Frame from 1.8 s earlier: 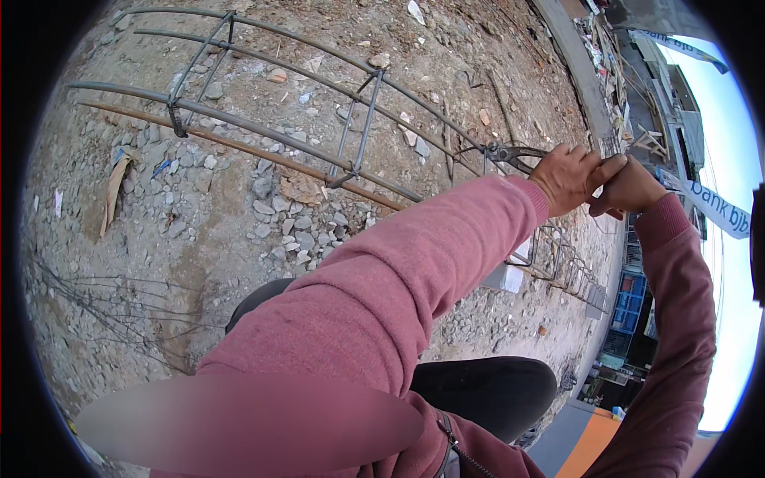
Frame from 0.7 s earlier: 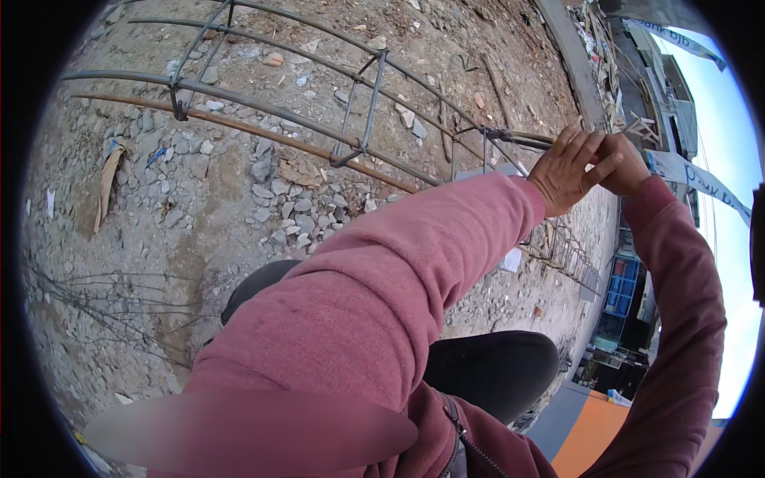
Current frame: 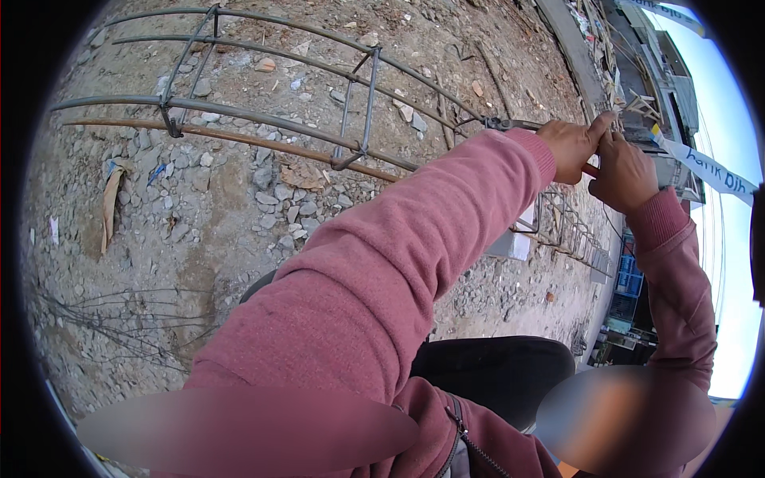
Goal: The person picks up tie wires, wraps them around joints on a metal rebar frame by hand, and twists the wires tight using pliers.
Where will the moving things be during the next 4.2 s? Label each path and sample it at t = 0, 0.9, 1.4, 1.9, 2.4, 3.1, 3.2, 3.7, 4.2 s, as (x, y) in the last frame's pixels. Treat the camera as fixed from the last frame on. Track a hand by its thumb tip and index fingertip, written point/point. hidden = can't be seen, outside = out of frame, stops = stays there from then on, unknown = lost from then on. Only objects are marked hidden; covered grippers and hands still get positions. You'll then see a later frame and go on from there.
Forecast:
red-handled pliers: (538, 129) (530, 284) (481, 283) stops
thin dark tie wire: hidden (538, 318) (491, 300) (519, 306) (504, 285) (515, 252) (519, 243) (508, 279) (498, 275)
left hand: (580, 169)/(607, 117) (572, 290)/(568, 289) (498, 286)/(502, 264) (537, 275)/(533, 270) (497, 277)/(501, 277) (535, 208)/(539, 199) (535, 208)/(538, 199) (540, 223)/(536, 219) (507, 220)/(501, 206)
right hand: (592, 170)/(598, 159) (537, 320)/(535, 313) (493, 300)/(490, 301) (520, 310)/(518, 309) (505, 303)/(498, 287) (515, 262)/(508, 262) (517, 255)/(510, 253) (512, 226)/(503, 226) (512, 224)/(504, 227)

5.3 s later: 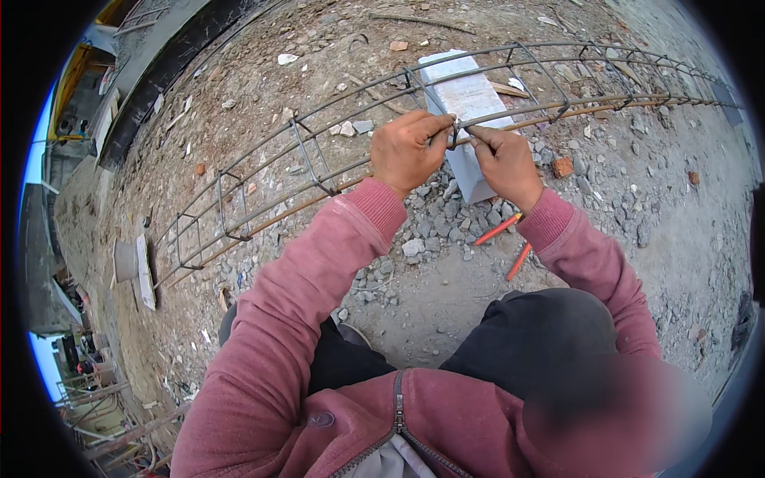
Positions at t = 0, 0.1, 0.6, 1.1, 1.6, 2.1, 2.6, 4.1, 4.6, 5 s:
red-handled pliers: (512, 227) (512, 227) (512, 227) (512, 227) (512, 227) (526, 224) (657, 238) (537, 108) (531, 156) (558, 124)
thin dark tie wire: (469, 135) (467, 137) (473, 135) (515, 150) (401, 141) (585, 159) (560, 174) (331, 180) (343, 218) (330, 226)
left hand: (448, 136)/(449, 119) (450, 138)/(452, 120) (449, 134)/(453, 120) (448, 138)/(454, 133) (450, 132)/(451, 125) (451, 137)/(449, 116) (451, 137)/(450, 114) (480, 140)/(452, 91) (445, 122)/(462, 108) (451, 119)/(463, 108)
right hand: (476, 141)/(469, 134) (475, 142)/(468, 137) (470, 140)/(473, 142) (477, 132)/(476, 129) (487, 127)/(489, 119) (526, 242)/(538, 239) (633, 282)/(646, 268) (562, 98)/(559, 92) (563, 182)/(565, 157) (622, 136)/(599, 113)

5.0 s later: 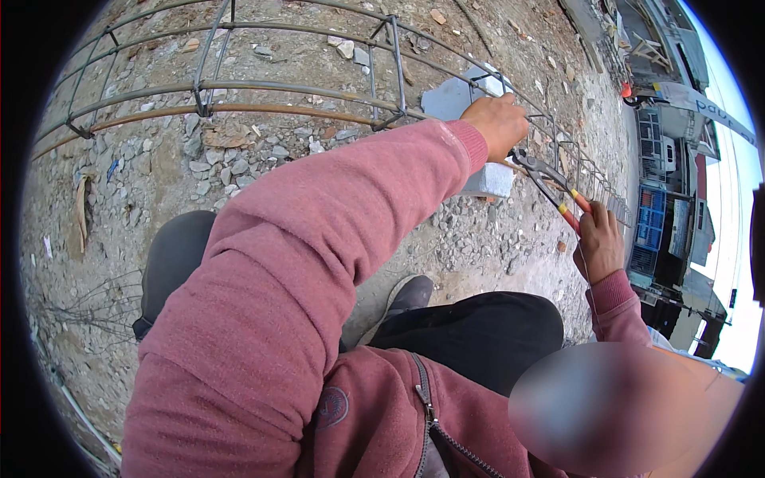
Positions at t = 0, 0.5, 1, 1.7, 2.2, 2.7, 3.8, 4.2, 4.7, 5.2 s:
red-handled pliers: (567, 202) (564, 196) (570, 186) (542, 218) (558, 214) (553, 229) (551, 222) (535, 225) (531, 221) (457, 217)
thin dark tie wire: (580, 249) (595, 253) (612, 274) (566, 290) (566, 290) (566, 290) (575, 292) (599, 271) (531, 292) (481, 304)
left hand: (499, 138)/(510, 137) (497, 138)/(510, 136) (496, 137)/(512, 135) (516, 174)/(544, 170) (542, 225)/(575, 207) (557, 222)/(577, 221) (550, 233)/(550, 229) (543, 253)/(551, 248) (526, 247)/(537, 236) (488, 251)/(491, 195)
right hand: (589, 230)/(588, 212) (590, 228)/(590, 199) (596, 217)/(596, 204) (545, 274)/(546, 258) (563, 229)/(567, 205) (557, 262)/(572, 238) (563, 251)/(575, 244) (521, 281)/(522, 272) (534, 269)/(527, 265) (459, 288)/(445, 279)

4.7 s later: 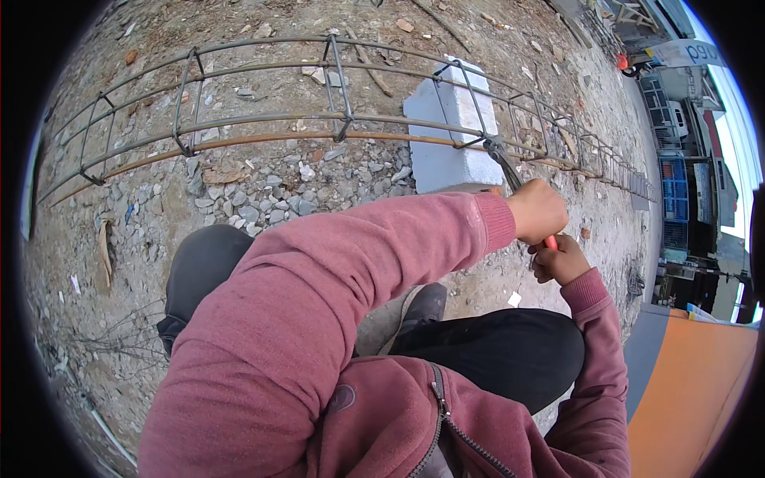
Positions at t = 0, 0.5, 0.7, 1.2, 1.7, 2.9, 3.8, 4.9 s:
red-handled pliers: (530, 206) (455, 216) (461, 220) (479, 248) (468, 254) stops
thin dark tie wire: (517, 275) (475, 298) (479, 291) (473, 272) (562, 253) (537, 186) (457, 89) (454, 100)
left hand: (528, 234)/(538, 220) (487, 245)/(476, 184) (493, 250)/(479, 184) (495, 237)/(491, 240) (516, 248)/(512, 266) (508, 125)/(506, 134) (450, 32)/(442, 47) (425, 68)/(409, 58)
right hand: (540, 256)/(533, 253) (464, 288)/(450, 281) (460, 267)/(464, 252) (490, 271)/(508, 264) (574, 200)/(563, 189) (523, 196)/(512, 191) (442, 74)/(434, 73) (449, 80)/(444, 81)

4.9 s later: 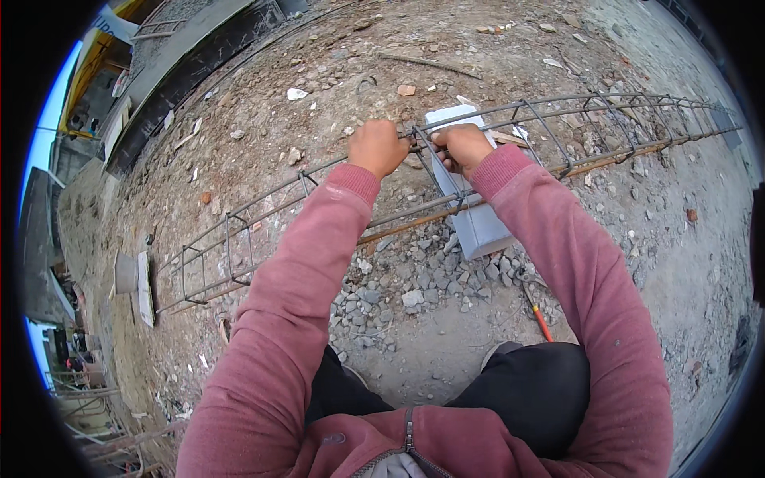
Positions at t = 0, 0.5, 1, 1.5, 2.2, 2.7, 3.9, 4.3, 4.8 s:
red-handled pliers: (537, 308) (537, 308) (537, 308) (537, 308) (538, 305) (548, 292) (438, 62) (435, 62) (440, 52)
thin dark tie wire: (442, 161) (432, 142) (436, 133) (484, 59) (370, 85) (379, 74) (405, 87) (415, 99) hidden
left hand: (408, 141)/(391, 140) (415, 133)/(414, 116) (421, 132)/(417, 126) (420, 132)/(418, 128) (408, 114)/(404, 125) (408, 119)/(407, 126) (377, 39)/(392, 38) (385, 38)/(395, 40) (463, 66)/(449, 50)
right hand: (433, 141)/(428, 145) (438, 142)/(433, 143) (449, 137)/(452, 139) (425, 110)/(426, 104) (546, 328)/(552, 291) (549, 309)/(550, 288) (462, 40)/(438, 41) (452, 42)/(442, 46) (469, 33)/(437, 23)

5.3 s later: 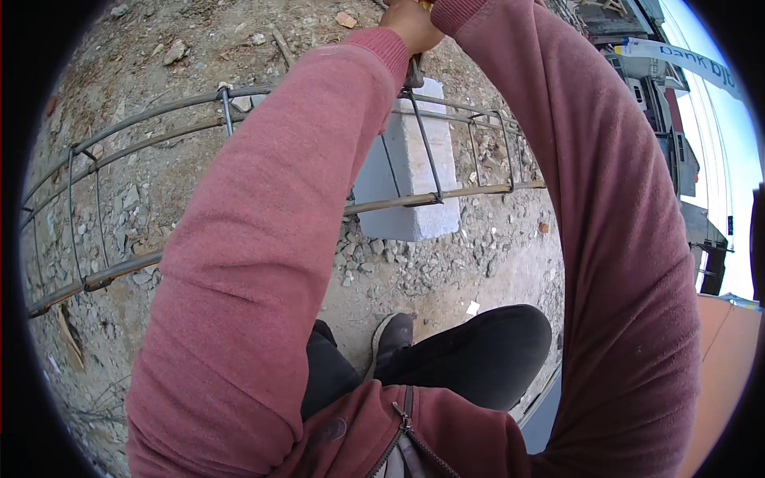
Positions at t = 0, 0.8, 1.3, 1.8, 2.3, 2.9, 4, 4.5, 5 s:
red-handled pliers: (416, 60) (494, 31) (553, 42) (518, 46) (478, 54) (474, 59) (477, 63) (481, 103) (492, 169)
left hand: (458, 13)/outside (510, 66)/(492, 56) (540, 60)/(522, 8) (551, 49)/(537, 20) (536, 44)/(530, 24) (539, 48)/outside (522, 42)/(541, 4) outside outside
right hand: (414, 6)/outside (541, 54)/(524, 23) (571, 62)/(553, 42) (542, 22)/(548, 21) (525, 2)/outside (518, 1)/outside (566, 68)/(558, 45) (571, 128)/(567, 104) (534, 213)/(524, 205)

